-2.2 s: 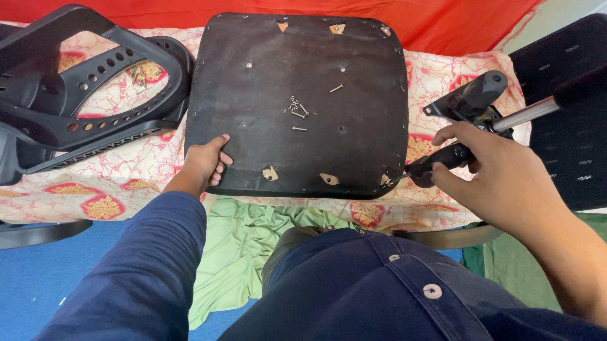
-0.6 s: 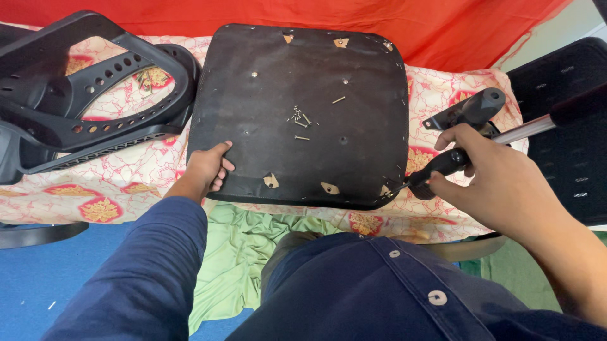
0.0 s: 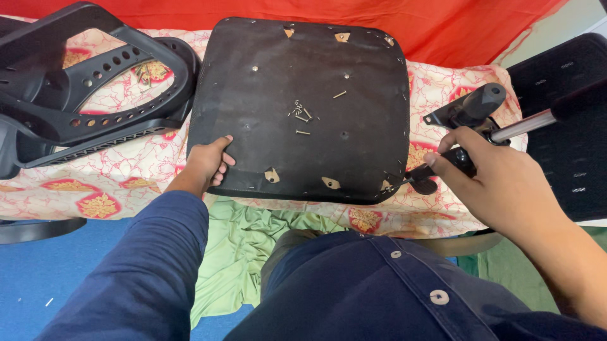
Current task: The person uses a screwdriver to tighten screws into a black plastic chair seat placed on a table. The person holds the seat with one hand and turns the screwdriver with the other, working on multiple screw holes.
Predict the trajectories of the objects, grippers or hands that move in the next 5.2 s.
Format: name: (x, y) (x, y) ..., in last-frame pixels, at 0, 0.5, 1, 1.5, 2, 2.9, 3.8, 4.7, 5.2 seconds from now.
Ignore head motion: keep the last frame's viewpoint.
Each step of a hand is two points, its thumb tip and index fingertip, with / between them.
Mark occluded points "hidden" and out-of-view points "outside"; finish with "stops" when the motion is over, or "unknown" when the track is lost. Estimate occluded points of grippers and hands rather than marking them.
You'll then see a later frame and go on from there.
black-handled screwdriver: (434, 167) (431, 169) (433, 169) (434, 169) (432, 167) (434, 163) (430, 164) (429, 165) (420, 169)
right hand: (436, 166)/(452, 156) (432, 168)/(441, 151) (434, 177)/(448, 148) (429, 170)/(445, 155) (426, 171)/(444, 158) (433, 175)/(441, 148) (443, 163)/(445, 143) (462, 144)/(447, 143) (439, 150)/(442, 147)

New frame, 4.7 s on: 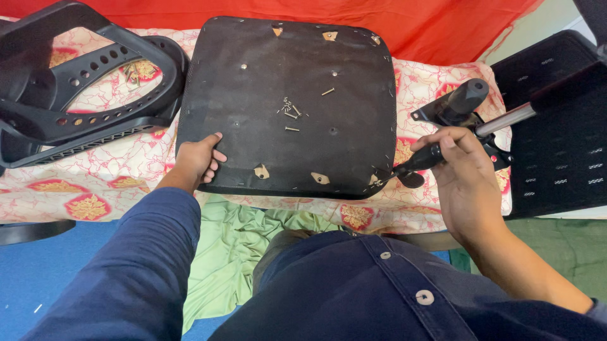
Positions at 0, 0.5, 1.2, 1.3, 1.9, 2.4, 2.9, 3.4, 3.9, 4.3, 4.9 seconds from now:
long silver screw: (378, 182) (371, 180) (370, 180) (371, 181) (375, 179) (375, 177) (372, 171) (371, 173) (377, 177) (377, 173) (379, 171)
left hand: (219, 135)/(221, 159) (225, 135)/(219, 153) (256, 173)/(207, 120) (256, 173)/(207, 121) (256, 173)/(207, 121) (256, 173)/(207, 120) (256, 171)/(207, 120) (286, 135)/(262, 127) (373, 180)/(381, 173) (375, 180)/(373, 179) (377, 175)/(378, 173)
right hand: (450, 139)/(435, 139) (429, 146)/(431, 143) (448, 131)/(432, 136) (449, 130)/(431, 139) (417, 137)/(422, 139) (432, 121)/(418, 145) (467, 130)/(467, 151) (439, 137)/(443, 154) (439, 137)/(440, 155) (437, 140)/(437, 161) (435, 140)/(435, 163)

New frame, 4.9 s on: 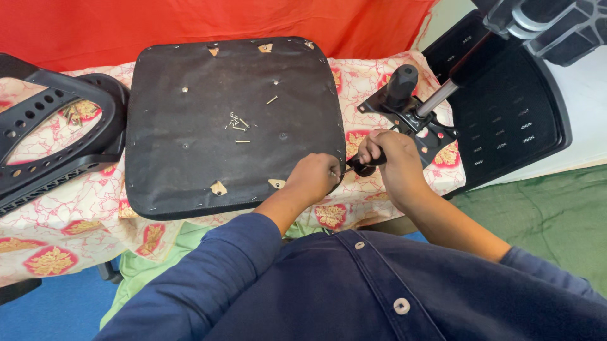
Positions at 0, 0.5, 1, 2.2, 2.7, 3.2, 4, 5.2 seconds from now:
black-handled screwdriver: (360, 161) (360, 160) (362, 163) (354, 161) (355, 153) (327, 68) (301, 52) (320, 49)
long silver screw: (333, 173) (333, 172) hidden (238, 148) stops
silver screw: (276, 82) (276, 82) (276, 82) (276, 82) (276, 82) (276, 82) (287, 86) (294, 87)
left hand: (337, 177)/(338, 175) (338, 172)/(334, 174) (337, 169)/(323, 168) (258, 179)/(237, 151) (248, 168)/(229, 154) (235, 151)/(222, 165) (241, 151)/(234, 165) (244, 148)/(239, 163)
right hand: (374, 135)/(379, 156) (377, 134)/(380, 156) (382, 134)/(383, 156) (363, 135)/(369, 153) (357, 120)/(357, 144) (344, 25)/(341, 45) (312, 6)/(312, 20) (334, 2)/(332, 26)

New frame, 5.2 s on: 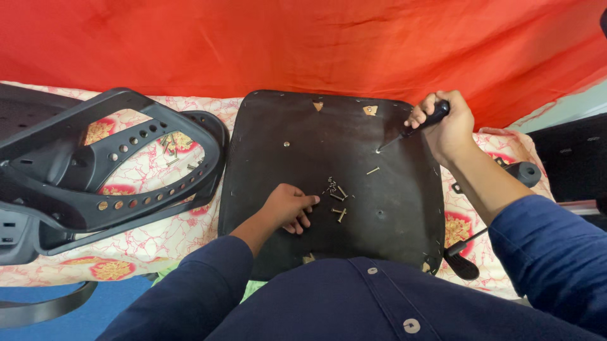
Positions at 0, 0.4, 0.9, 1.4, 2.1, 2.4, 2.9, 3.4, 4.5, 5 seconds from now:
black-handled screwdriver: (415, 126) (407, 120) (401, 125) (396, 126) (397, 123) (399, 122) (397, 121) (397, 121) (404, 122) (404, 124)
right hand: (441, 89)/(434, 109) (433, 76)/(430, 88) (418, 86)/(414, 107) (399, 107)/(407, 104) (397, 102)/(413, 109) (401, 118)/(414, 92) (398, 114)/(412, 100) (397, 106)/(412, 96) (435, 90)/(426, 89) (441, 90)/(424, 96)

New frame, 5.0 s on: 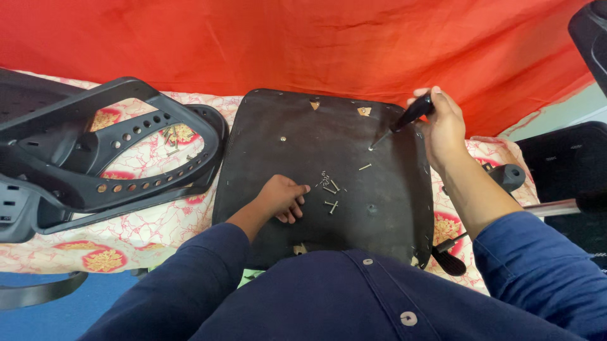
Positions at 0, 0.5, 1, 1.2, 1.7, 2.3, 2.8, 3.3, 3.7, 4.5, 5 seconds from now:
silver screw: (370, 149) (374, 147) (379, 148) (378, 148) (379, 147) (373, 147) (372, 148) (376, 151) (381, 143) stops
left hand: (307, 188)/(300, 203) (281, 179)/(274, 181) (260, 193)/(231, 172) (260, 193)/(231, 172) (267, 171)/(233, 153) (261, 164)/(230, 146) (259, 165)/(229, 148) (253, 156)/(221, 148) stops
right hand: (438, 89)/(422, 94) (423, 83)/(412, 98) (419, 80)/(401, 99) (421, 80)/(413, 96) (397, 93)/(389, 103) (430, 88)/(413, 99) (428, 89)/(416, 89) (417, 85)/(398, 99) (413, 82)/(412, 90) (442, 77)/(421, 89) (443, 76)/(430, 85)

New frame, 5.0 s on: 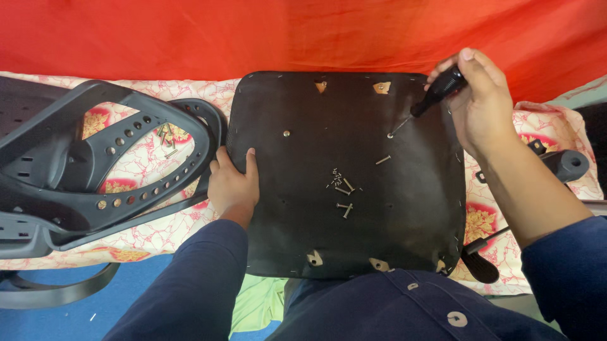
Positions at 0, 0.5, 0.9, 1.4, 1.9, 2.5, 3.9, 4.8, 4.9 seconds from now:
black-handled screwdriver: (426, 102) (426, 105) (423, 105) (431, 108) (422, 103) (406, 113) (424, 109) (409, 112) (409, 112)
silver screw: (390, 135) (390, 138) (390, 137) (390, 135) (388, 135) (384, 145) stops
right hand: (469, 51)/(452, 63) (471, 48)/(447, 74) (456, 62)/(453, 63) (475, 59)/(455, 71) (466, 56)/(440, 76) (426, 69)/(421, 80) (472, 69)/(472, 61) (445, 57)/(428, 79) (433, 59)/(432, 73)

